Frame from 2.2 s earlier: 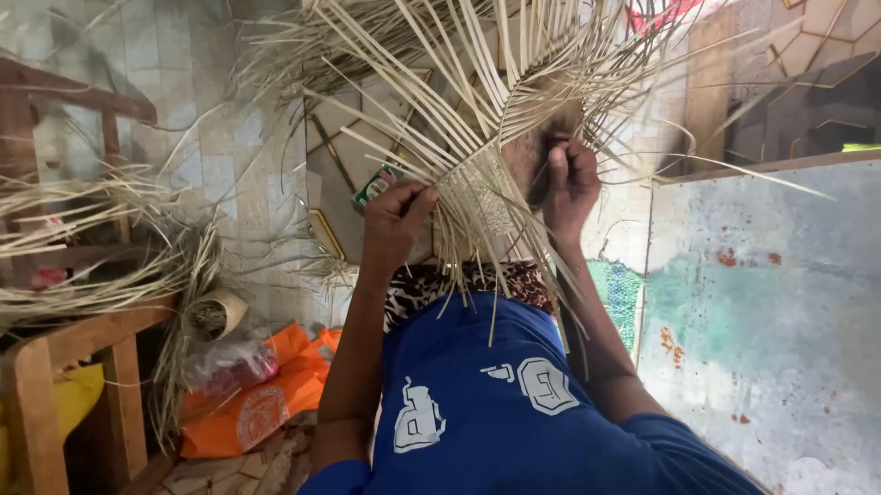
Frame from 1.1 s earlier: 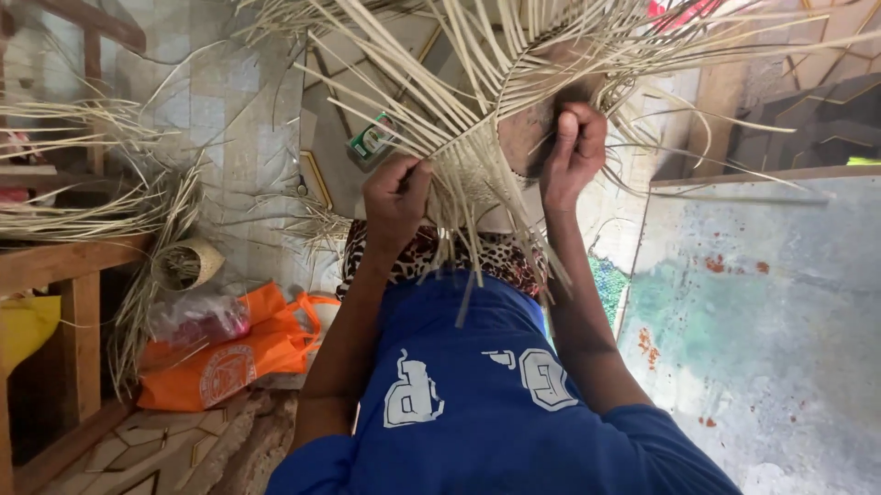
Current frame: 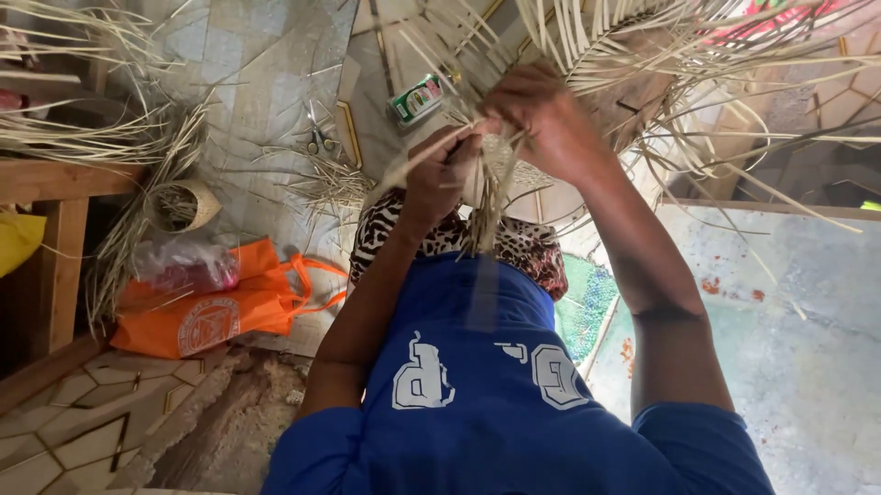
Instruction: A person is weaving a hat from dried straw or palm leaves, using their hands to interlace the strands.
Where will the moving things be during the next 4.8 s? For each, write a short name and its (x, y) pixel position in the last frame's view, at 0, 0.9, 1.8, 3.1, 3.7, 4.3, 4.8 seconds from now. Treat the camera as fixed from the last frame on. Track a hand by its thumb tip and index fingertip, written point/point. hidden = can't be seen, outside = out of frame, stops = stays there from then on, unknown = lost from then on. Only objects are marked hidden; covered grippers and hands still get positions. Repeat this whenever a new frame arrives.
left hand: (477, 146)/(480, 135) (483, 149)/(481, 143) (493, 137)/(496, 122) (505, 135)/(505, 128) (506, 129)/(508, 116) (518, 111)/(520, 113) (522, 104)/(522, 100)
right hand: (479, 130)/(500, 127) (500, 121)/(484, 109) (494, 117)/(490, 112) (514, 100)/(516, 103) (512, 114)/(519, 116) (528, 117)/(523, 113) (533, 113)/(534, 112)

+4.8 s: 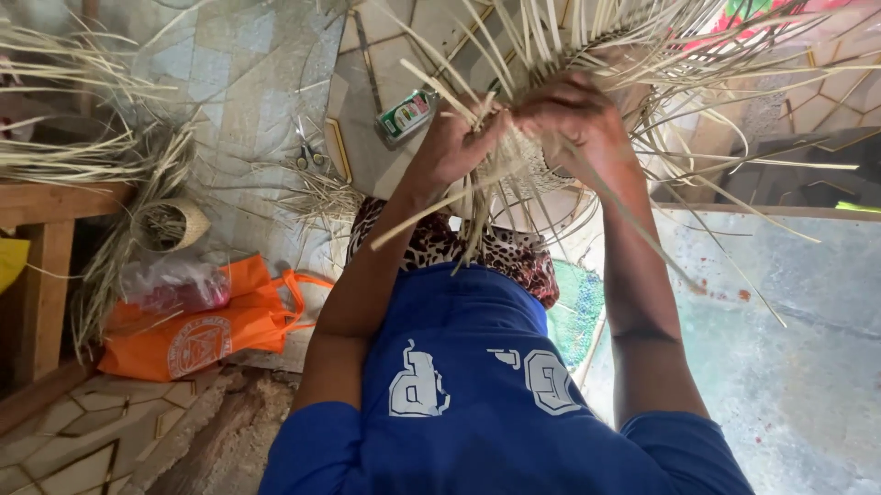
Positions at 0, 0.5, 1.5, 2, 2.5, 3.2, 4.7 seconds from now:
left hand: (504, 116)/(505, 112) (499, 116)/(490, 112) (505, 99)/(513, 89) (530, 102)/(493, 105) (524, 110)/(505, 104) (530, 118)/(519, 125) (503, 85)/(501, 101)
right hand: (514, 124)/(515, 124) (522, 124)/(517, 116) (531, 98)/(530, 84) (541, 92)/(541, 95) (574, 132)/(571, 123) (581, 131)/(588, 130) (485, 217)/(480, 219)

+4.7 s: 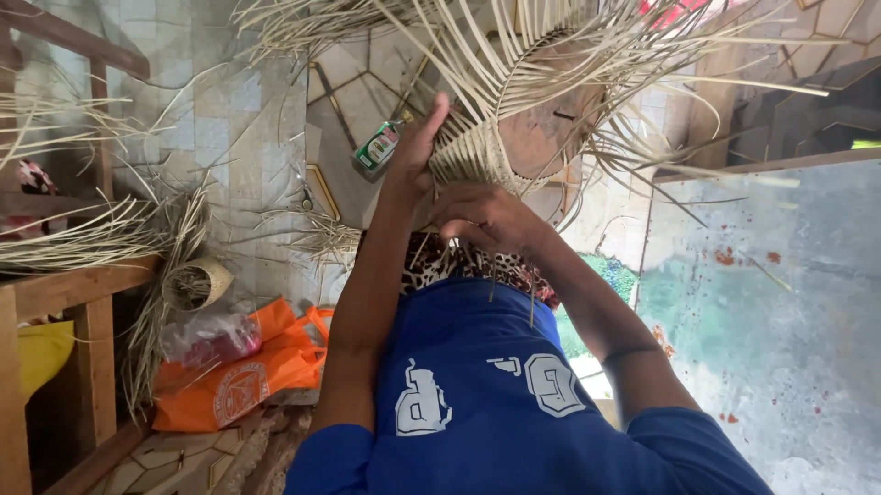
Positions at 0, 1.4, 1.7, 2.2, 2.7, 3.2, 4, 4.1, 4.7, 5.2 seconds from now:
left hand: (451, 100)/(458, 114) (618, 79)/(610, 5) (598, 101)/(578, 112) (585, 57)/(612, 22) (579, 93)/(585, 106) (601, 88)/(598, 91) (587, 80)/(587, 30) (583, 106)/(572, 45) (581, 96)/(567, 38) (574, 81)/(563, 29)
right hand: (442, 232)/(443, 233) (595, 136)/(588, 138) (619, 46)/(601, 21) (664, 41)/(658, 26) (579, 1)/(536, 17) (616, 12)/outside (540, 40)/(531, 17) outside/(554, 37) (528, 1)/outside (519, 6)/outside

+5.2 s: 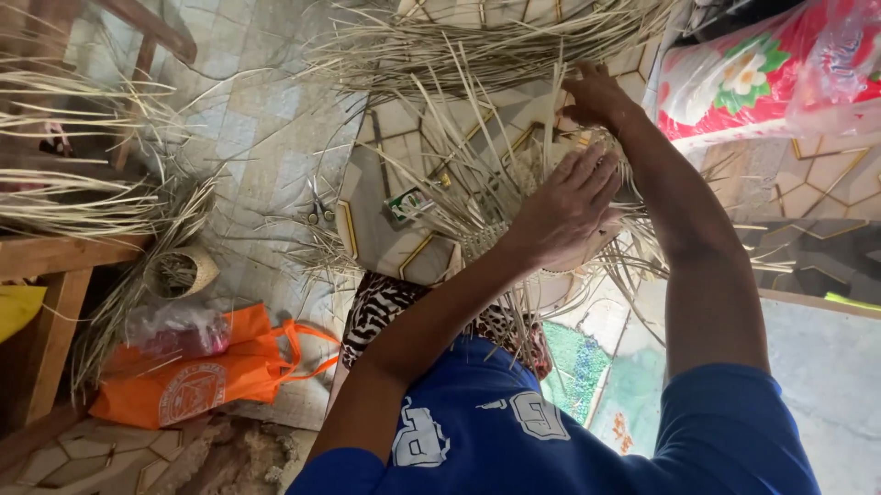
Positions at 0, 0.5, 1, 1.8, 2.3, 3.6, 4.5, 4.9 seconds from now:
partly woven straw hat on a wooden form: (540, 217) (541, 213) (546, 221) (554, 234) stops
single long straw strand: hidden (600, 78) (657, 123) (558, 184) (481, 206) (513, 332) (361, 244) (479, 245)
left hand: (620, 214)/(618, 167) (618, 213)/(618, 168) (624, 192)/(635, 166) (353, 250)/(347, 255) outside/(3, 324) (495, 326)/(503, 353) (315, 246)/(325, 255) (444, 250)/(450, 237)
right hand: (565, 114)/(560, 88) (603, 81)/(595, 66) (682, 112)/(676, 104) (750, 152)/(745, 137) (822, 171)/(819, 158) (536, 325)/(525, 323) (749, 285)/(740, 252) (511, 245)/(507, 247)

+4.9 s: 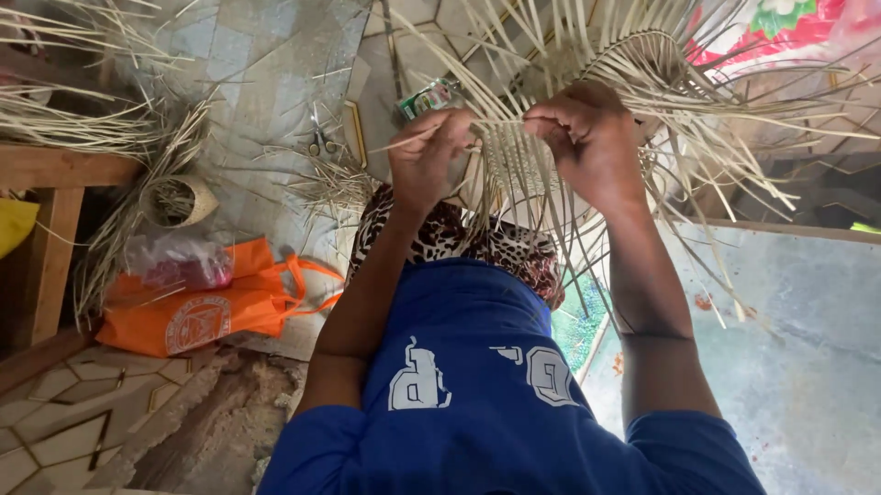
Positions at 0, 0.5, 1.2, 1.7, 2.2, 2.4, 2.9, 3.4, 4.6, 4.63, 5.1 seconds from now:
single long straw strand: (498, 122) (513, 123) (557, 101) (571, 101) (563, 111) (564, 107) (564, 102) hidden hidden hidden hidden
left hand: (460, 128)/(467, 113) (423, 121)/(433, 132) (481, 136)/(480, 138) (482, 136)/(484, 132) (484, 137)/(485, 136) (483, 138)/(485, 135) (482, 136)/(482, 141) (484, 135)/(485, 134) (485, 136)/(489, 115) (492, 137)/(493, 116) (498, 140)/(500, 136)
right hand: (533, 122)/(530, 122) (558, 116)/(558, 112) (654, 64)/(654, 53) (626, 109)/(636, 95) (603, 130)/(600, 128) (590, 78)/(610, 110) (583, 91)/(616, 14) (495, 130)/(509, 117) (510, 110)/(487, 100) (505, 113)/(485, 103) (496, 117)/(494, 116)

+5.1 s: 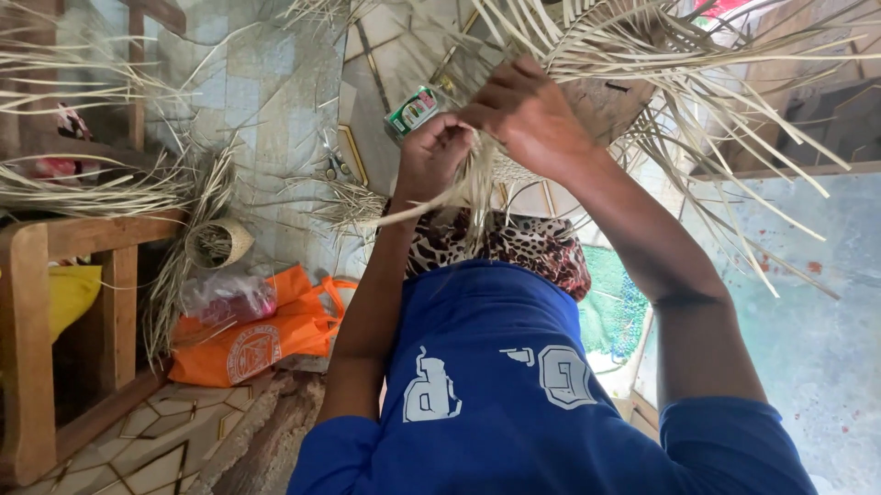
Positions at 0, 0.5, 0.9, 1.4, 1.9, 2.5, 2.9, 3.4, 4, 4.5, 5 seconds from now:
left hand: (476, 137)/(477, 132) (484, 134)/(481, 125) (479, 121)/(479, 124) (484, 118)/(487, 123) (486, 115)/(482, 126) (499, 109)/(495, 108) (509, 111)/(505, 103) (518, 108)/(518, 92) (517, 97)/(508, 94) (506, 107)/(493, 106) (520, 103)/(509, 104)
right hand: (470, 114)/(468, 113) (479, 102)/(480, 104) (490, 112)/(488, 108) (495, 116)/(498, 114) (500, 106)/(504, 106) (506, 106)/(507, 100) (504, 101)/(519, 93) (506, 98)/(535, 90) (530, 88)/(526, 84) (530, 85)/(524, 85) (555, 82)/(541, 70)

